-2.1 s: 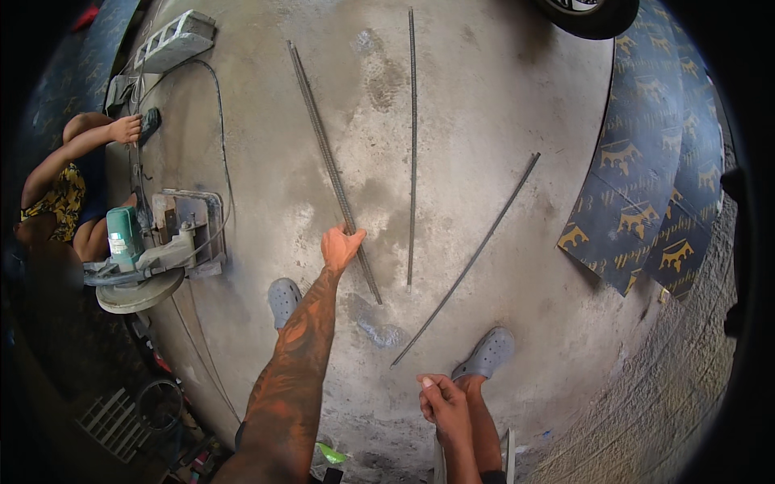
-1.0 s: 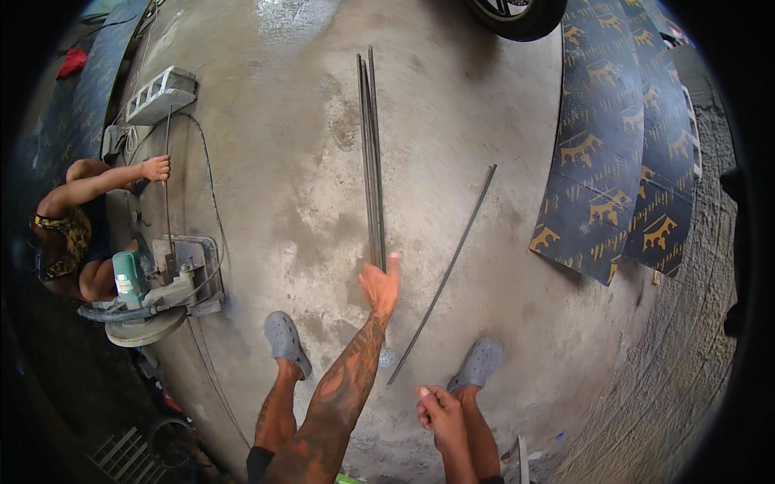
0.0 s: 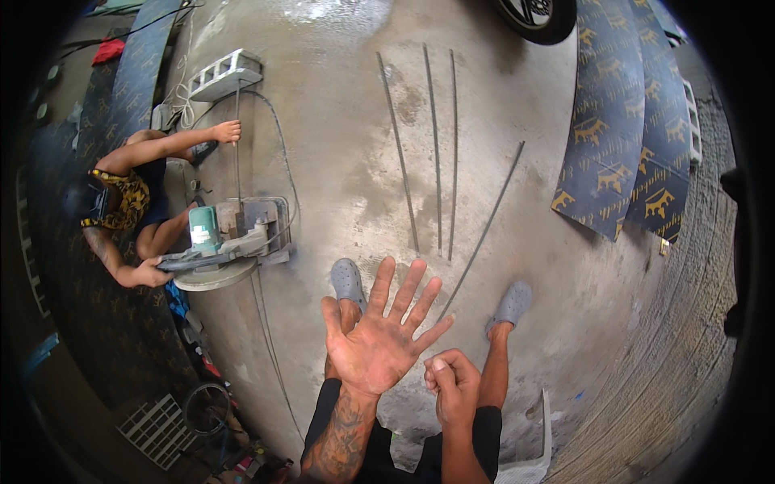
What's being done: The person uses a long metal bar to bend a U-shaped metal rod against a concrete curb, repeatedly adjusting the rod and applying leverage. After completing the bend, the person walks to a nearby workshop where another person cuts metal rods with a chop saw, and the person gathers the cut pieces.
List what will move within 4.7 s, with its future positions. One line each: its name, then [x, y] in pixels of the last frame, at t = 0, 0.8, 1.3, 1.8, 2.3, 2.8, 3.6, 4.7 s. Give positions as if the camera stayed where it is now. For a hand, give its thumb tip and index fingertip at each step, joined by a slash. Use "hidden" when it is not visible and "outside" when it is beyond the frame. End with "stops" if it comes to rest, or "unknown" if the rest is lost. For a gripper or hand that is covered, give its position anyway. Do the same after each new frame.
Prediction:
cut steel rod: [400, 151] [400, 151] [400, 151] [397, 154] [409, 135] stops
cut steel rod: [483, 236] [483, 236] [483, 236] [483, 236] [483, 236] [483, 236] [483, 236] [459, 128]
left hand: [323, 300]/[391, 260] [409, 254]/[412, 257] [432, 254]/[426, 255] [402, 200]/[392, 196] [426, 205]/[422, 203] [501, 258]/[492, 262] [482, 242]/[471, 247] [469, 116]/[460, 116]
right hand: [434, 361]/[428, 367] [436, 347]/[438, 346] [468, 318]/[468, 319] [469, 313]/[469, 315] [479, 311]/[478, 311] [573, 365]/[570, 365] [611, 305]/[606, 305] [583, 282]/[578, 285]

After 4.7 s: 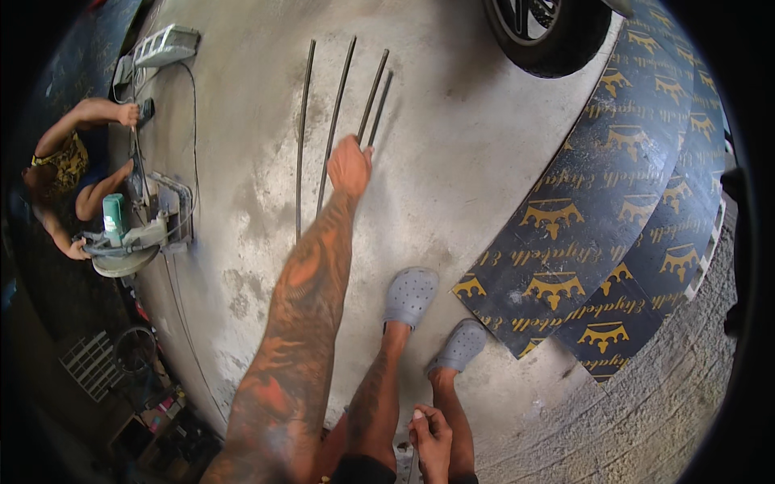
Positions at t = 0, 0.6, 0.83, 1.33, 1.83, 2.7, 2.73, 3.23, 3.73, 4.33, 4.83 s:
cut steel rod: [355, 163] [348, 186] [348, 186] [348, 186] [348, 186] [351, 183] [351, 183] [342, 179] hidden hidden hidden
cut steel rod: [134, 139] [134, 139] [134, 139] [134, 139] [206, 145] [245, 170] [248, 169] [254, 173] hidden hidden hidden
left hand: [369, 153]/[358, 150] [301, 320]/[293, 315] [305, 258]/[298, 253] [263, 180]/[262, 182] [213, 177]/[206, 179] [291, 227]/[282, 218] [293, 235]/[284, 225] [305, 195]/[295, 190] [332, 203]/[313, 197] [333, 207]/[322, 199] [332, 204]/[327, 199]
right hand: [416, 414]/[414, 410] [446, 392]/[447, 392] [434, 304]/[440, 306] [381, 218]/[391, 219] [385, 186]/[396, 193] [356, 187]/[376, 185] [355, 186]/[375, 185] [349, 170]/[361, 177] [327, 156]/[343, 168] [325, 165]/[362, 162] [325, 165]/[358, 161]

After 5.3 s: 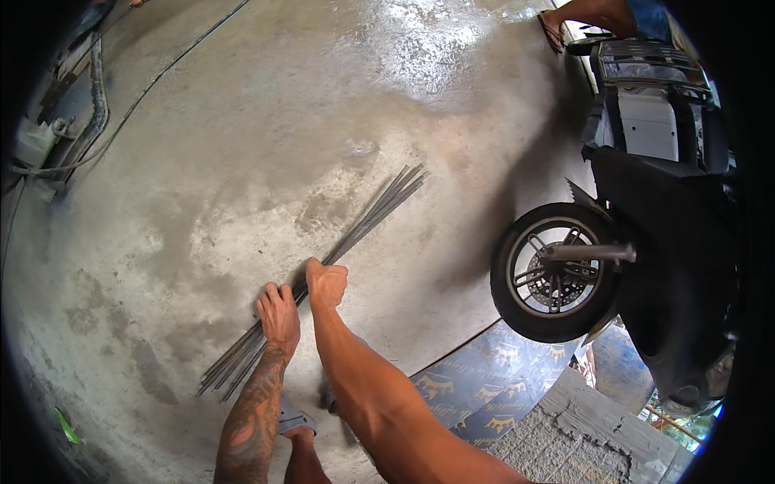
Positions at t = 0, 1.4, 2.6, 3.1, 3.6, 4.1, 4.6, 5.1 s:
bundle of steel rods: [312, 278] outside outside hidden hidden hidden hidden hidden
left hand: [284, 298]/[284, 292] [251, 454]/[211, 435] outside unknown
right hand: [314, 262]/[331, 274] outside outside/[238, 479] outside outside [652, 476]/[638, 467] [646, 478]/[633, 469] [634, 483]/[621, 475]

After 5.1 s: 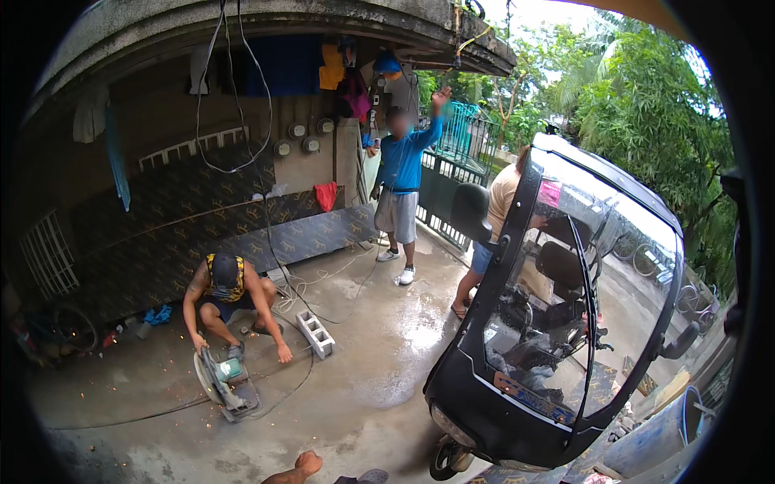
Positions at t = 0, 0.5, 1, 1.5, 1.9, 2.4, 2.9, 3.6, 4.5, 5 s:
bundle of steel rods: hidden hidden hidden outside outside outside outside outside [380, 445] [385, 442]
cut steel rod: [269, 371] [269, 371] [269, 371] [269, 371] [269, 371] [269, 371] [269, 371] [269, 371] [318, 403] [313, 396]
left hand: [319, 457]/[315, 458] [309, 457]/[304, 458] [271, 479]/[271, 480] outside [245, 482]/outside outside [266, 461]/[264, 463] [263, 455]/[259, 455] [312, 416]/[308, 415] [304, 411]/[299, 416]
right hand: outside outside outside outside outside outside outside [384, 480]/outside [399, 439]/[393, 447] [399, 437]/[393, 444]

